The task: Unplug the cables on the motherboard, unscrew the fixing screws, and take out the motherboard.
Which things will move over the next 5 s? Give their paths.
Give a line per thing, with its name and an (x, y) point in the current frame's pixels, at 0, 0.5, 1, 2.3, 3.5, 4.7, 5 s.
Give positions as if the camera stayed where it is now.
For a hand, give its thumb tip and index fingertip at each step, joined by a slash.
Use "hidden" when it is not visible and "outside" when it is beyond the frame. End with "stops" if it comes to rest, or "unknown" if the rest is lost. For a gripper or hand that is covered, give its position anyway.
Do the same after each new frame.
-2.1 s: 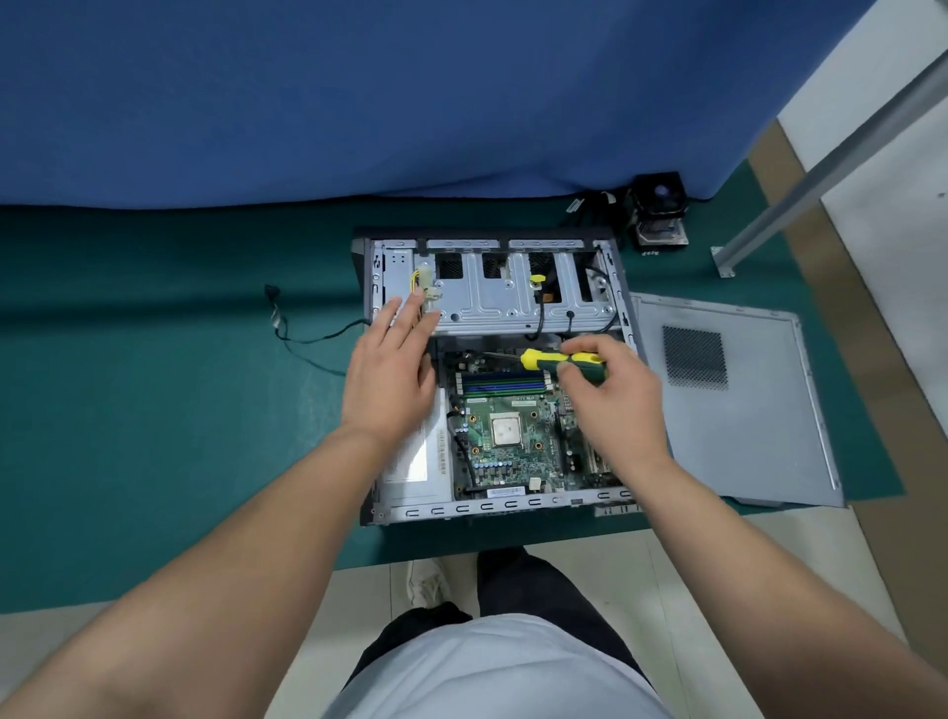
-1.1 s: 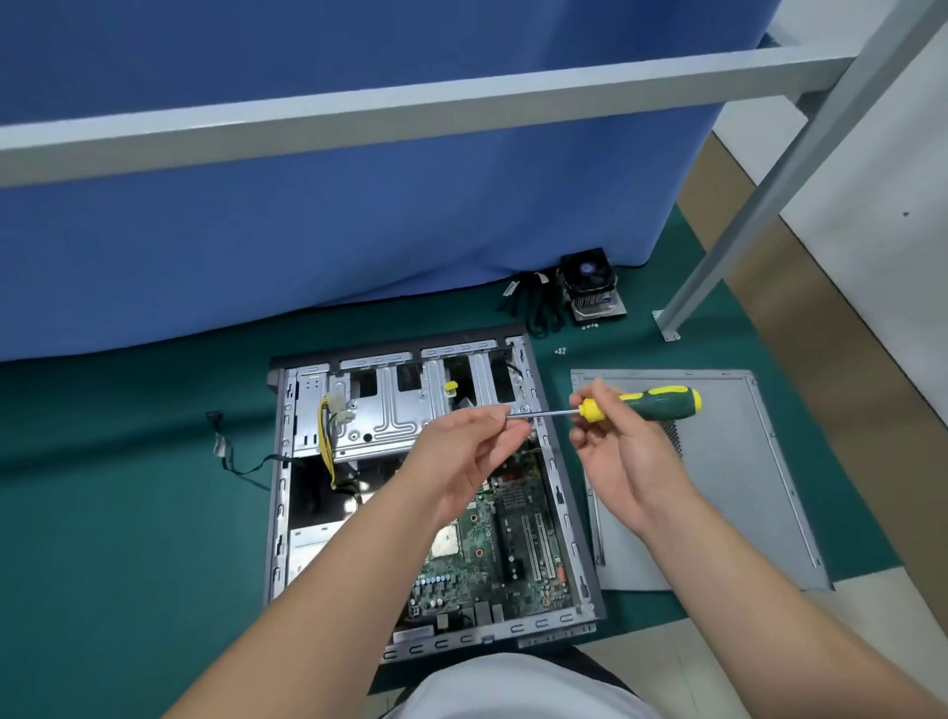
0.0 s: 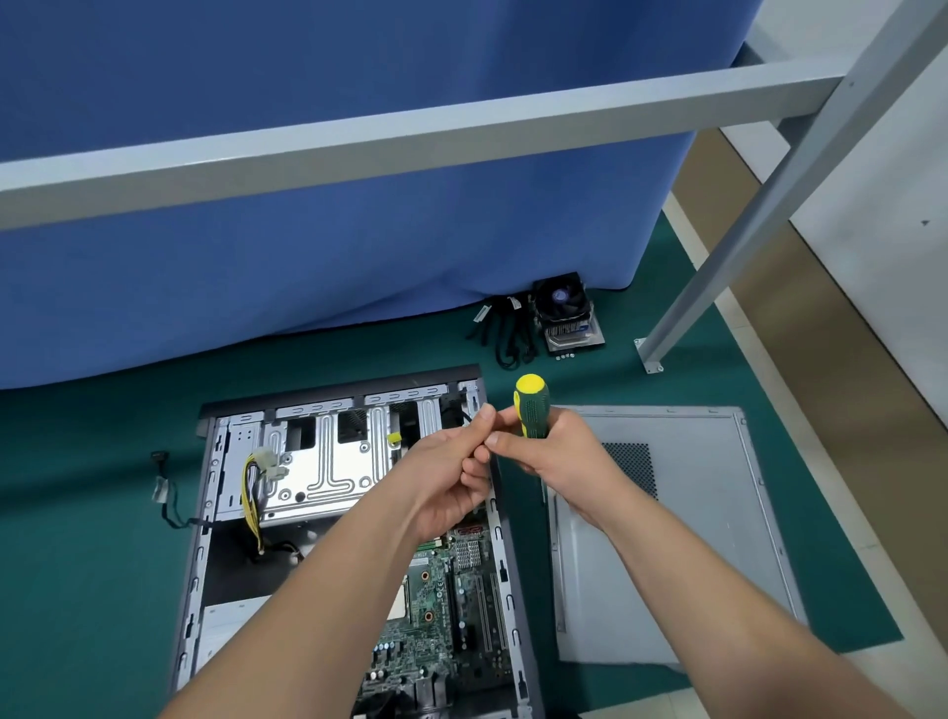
yellow and green screwdriver: (533, 415) (536, 419) (580, 388) (566, 383) (527, 488) (496, 514) hidden
left hand: (496, 408)/(516, 421) (492, 420)/(505, 429) (444, 383)/(444, 349) (426, 390)/(420, 362) (307, 551)/(316, 487) (297, 618)/(309, 597) (296, 637)/(302, 633)
right hand: (486, 438)/(487, 429) (501, 430)/(507, 422) (549, 406)/(550, 405) (548, 388)/(556, 408) (547, 511)/(531, 493) (381, 611)/(385, 596) (433, 606)/(440, 602)

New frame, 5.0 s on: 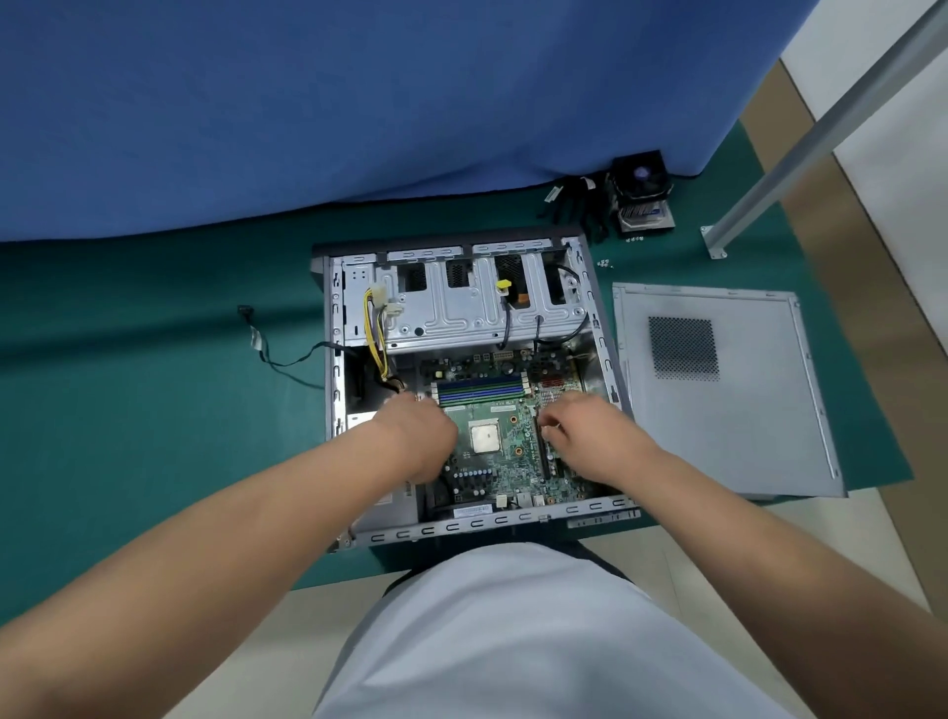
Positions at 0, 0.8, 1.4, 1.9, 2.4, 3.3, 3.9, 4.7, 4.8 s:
green motherboard: (508, 433) (507, 429) (507, 432) (505, 422) (499, 402) (499, 405) (497, 400) (493, 403) (489, 401)
left hand: (423, 448)/(425, 448) (478, 409)/(453, 389) (465, 410)/(442, 392) (460, 397)/(438, 383) (457, 371)/(441, 371) (426, 447)/(428, 439) (440, 479)/(453, 467) (374, 472)/(409, 471) (376, 456)/(396, 446)
right hand: (546, 425)/(546, 427) (553, 451)/(547, 451) (548, 449)/(549, 452) (534, 437)/(546, 445) (542, 416)/(540, 427) (520, 470)/(506, 452) (503, 466)/(503, 441) (505, 438)/(502, 412) (503, 428)/(496, 395)

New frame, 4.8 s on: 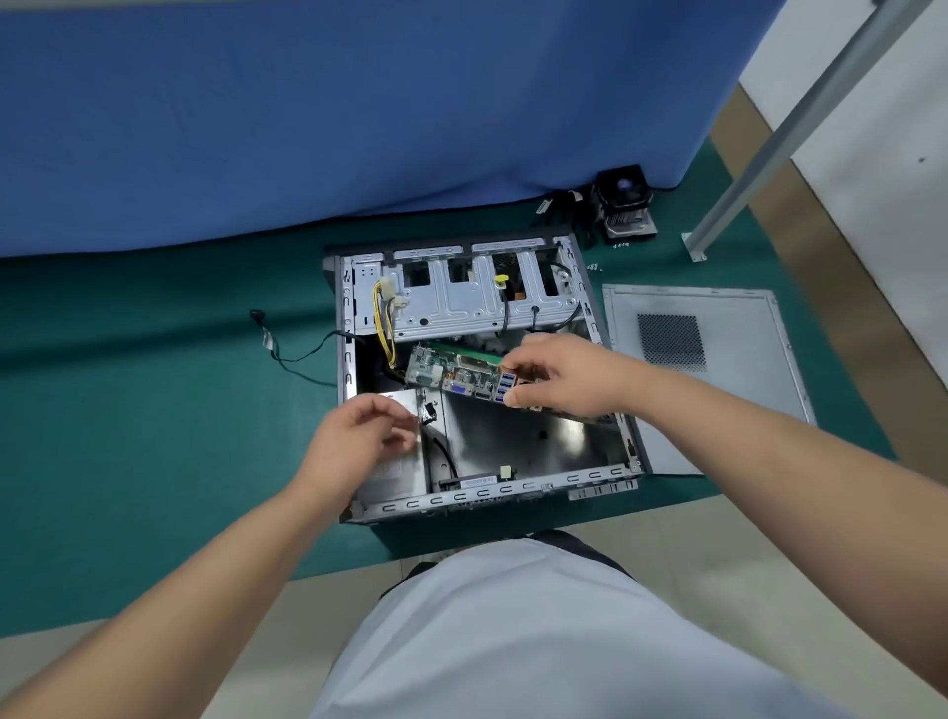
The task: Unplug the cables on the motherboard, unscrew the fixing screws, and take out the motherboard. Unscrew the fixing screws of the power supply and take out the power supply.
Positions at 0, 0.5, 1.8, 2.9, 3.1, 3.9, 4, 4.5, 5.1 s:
yellow and green screwdriver: hidden hidden hidden (592, 339) (592, 339) (595, 334) (591, 334) (624, 340) (619, 326)
green motherboard: (492, 375) (521, 367) (695, 305) (709, 364) (707, 365) (710, 348) stops
open metal computer case: (478, 371) (478, 371) (478, 371) (478, 371) (478, 371) (478, 371) (478, 371) (478, 371) (453, 375)
left hand: (386, 430)/(405, 420) (434, 343)/(450, 351) (649, 297)/(630, 295) (661, 402)/(687, 367) (653, 405)/(683, 371) (501, 318)/(492, 278) (499, 331)/(487, 281) (481, 342)/(483, 278) (411, 340)/(468, 278)
right hand: (505, 396)/(498, 370) (517, 370)/(508, 362) (699, 334)/(725, 342) (712, 395)/(747, 346) (709, 398)/(741, 349) (592, 370)/(598, 356) (597, 374)/(596, 363) (615, 387)/(628, 379) (568, 384)/(579, 353)

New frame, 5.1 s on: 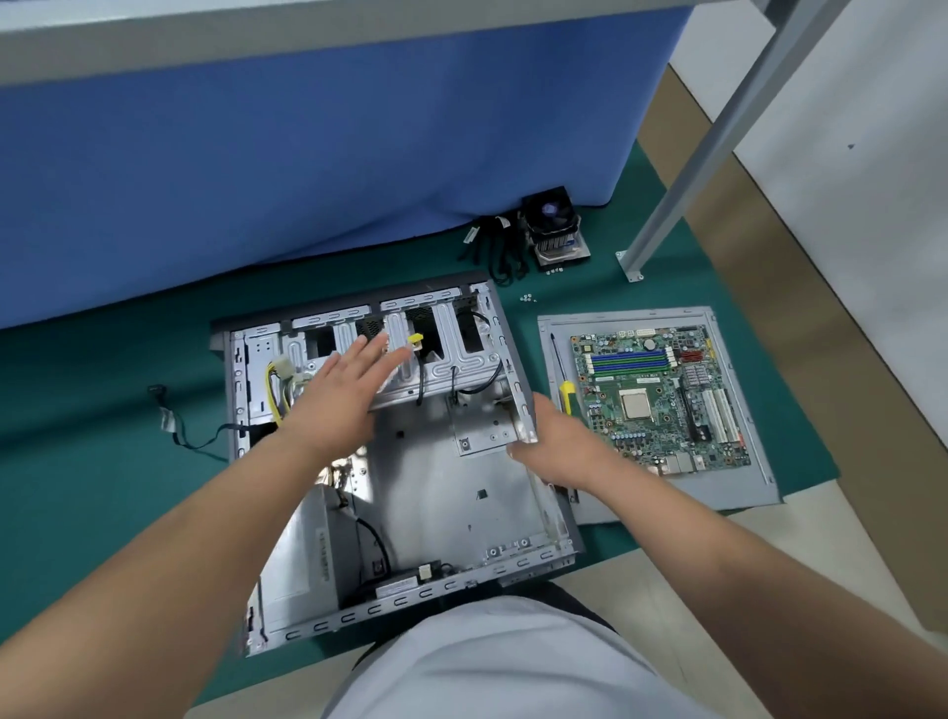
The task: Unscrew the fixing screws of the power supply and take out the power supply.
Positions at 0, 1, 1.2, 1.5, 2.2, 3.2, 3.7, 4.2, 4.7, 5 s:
open metal computer case: (393, 452) (351, 445) (347, 441) (350, 440) (362, 432) (343, 447) (318, 453) (297, 457) (287, 463) (287, 463)
left hand: (351, 410)/(404, 342) (291, 430)/(306, 347) (299, 442)/(297, 357) (322, 434)/(318, 364) (342, 454)/(312, 457) (426, 469)/(422, 472) (392, 473)/(403, 473) (382, 477)/(388, 478) (385, 425)/(397, 416) (385, 423)/(400, 412)
right hand: (514, 444)/(526, 405) (499, 357)/(485, 351) (494, 326)/(476, 328) (479, 336)/(462, 304) (464, 450)/(492, 461) (469, 439)/(477, 399) (447, 455)/(446, 413) (420, 442)/(439, 413) (566, 432)/(574, 402) (564, 429)/(584, 402)

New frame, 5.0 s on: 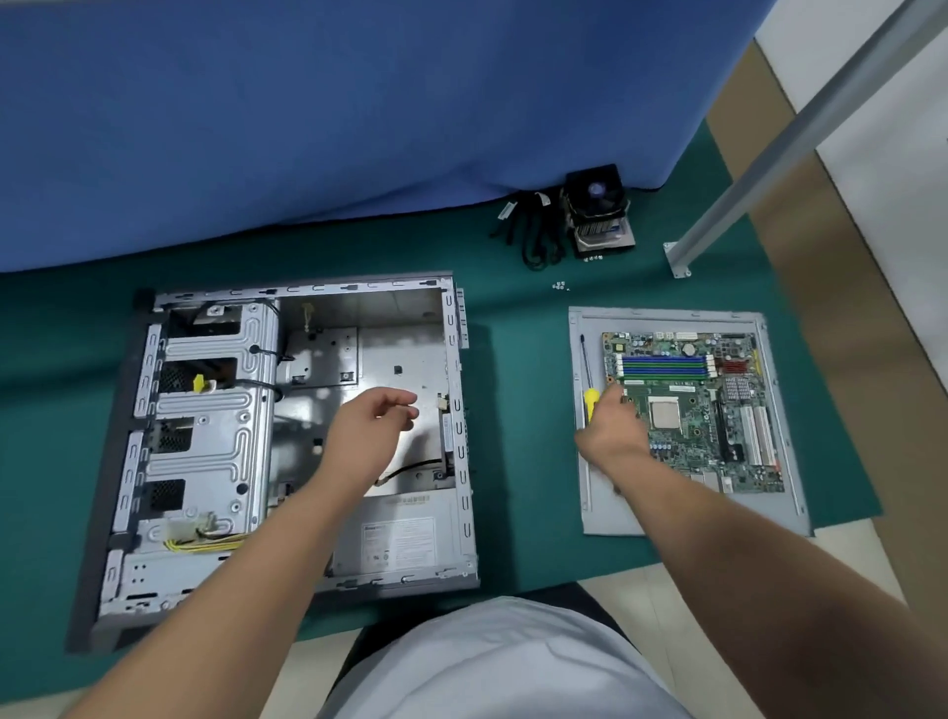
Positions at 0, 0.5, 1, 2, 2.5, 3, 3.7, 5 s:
yellow and green screwdriver: (591, 397) (441, 420) (452, 391) (573, 405) (564, 416) (563, 423) (563, 423) (554, 420)
left hand: (395, 412)/(412, 402) (416, 358)/(420, 347) (410, 393)/(419, 400) (424, 458)/(436, 459) unknown
right hand: (585, 433)/(609, 406) (524, 410)/(500, 390) (518, 341)/(527, 338) (567, 415)/(606, 396) (556, 427)/(591, 412) (559, 433)/(595, 419) (554, 436)/(586, 425) (595, 416)/(581, 432)

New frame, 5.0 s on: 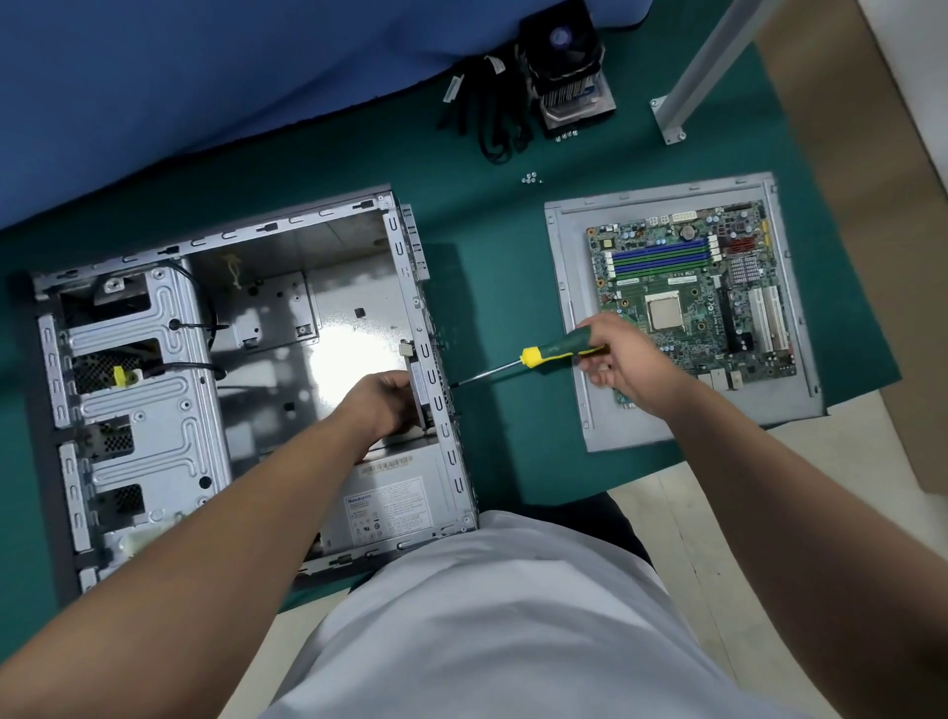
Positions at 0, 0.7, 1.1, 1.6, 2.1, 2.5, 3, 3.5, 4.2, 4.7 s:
yellow and green screwdriver: (535, 357) (533, 354) (531, 354) (530, 354) (530, 357) (534, 360) (534, 339) (505, 359) (505, 367) (505, 367)
left hand: (396, 397)/(415, 397) (404, 401)/(424, 388) (409, 403)/(428, 391) (407, 412)/(425, 397) (403, 411)/(428, 395) (414, 400)/(429, 392) (415, 400)/(428, 391) (414, 400)/(428, 393) (413, 409)/(431, 402) (413, 408)/(432, 408)
right hand: (586, 330)/(573, 349) (582, 315)/(572, 352) (584, 307)/(574, 349) (582, 333)/(573, 335) (572, 317)/(569, 344) (581, 355)/(573, 340) (570, 356)/(571, 341) (528, 375)/(535, 367) (452, 389)/(448, 386) (487, 371)/(469, 365)

